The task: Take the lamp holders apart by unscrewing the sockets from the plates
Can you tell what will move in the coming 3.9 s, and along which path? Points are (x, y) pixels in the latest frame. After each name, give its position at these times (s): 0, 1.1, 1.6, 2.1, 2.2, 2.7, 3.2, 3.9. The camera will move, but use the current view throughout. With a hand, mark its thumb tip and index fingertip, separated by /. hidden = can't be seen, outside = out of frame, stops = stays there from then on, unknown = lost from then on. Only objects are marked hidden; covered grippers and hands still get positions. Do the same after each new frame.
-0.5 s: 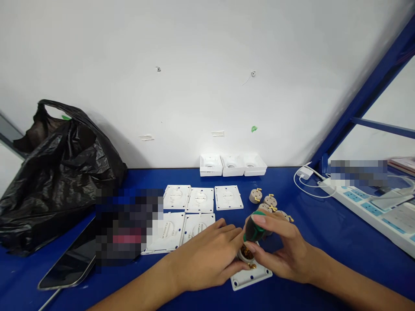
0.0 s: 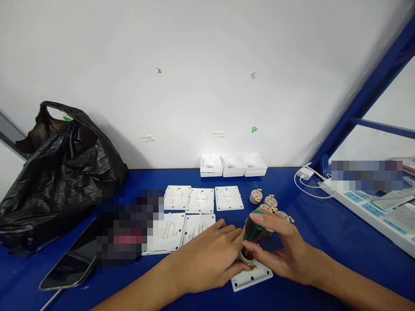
right hand: (251, 239)/(252, 213) (253, 238)/(246, 209) (255, 239)/(245, 208) (252, 240)/(242, 208) stops

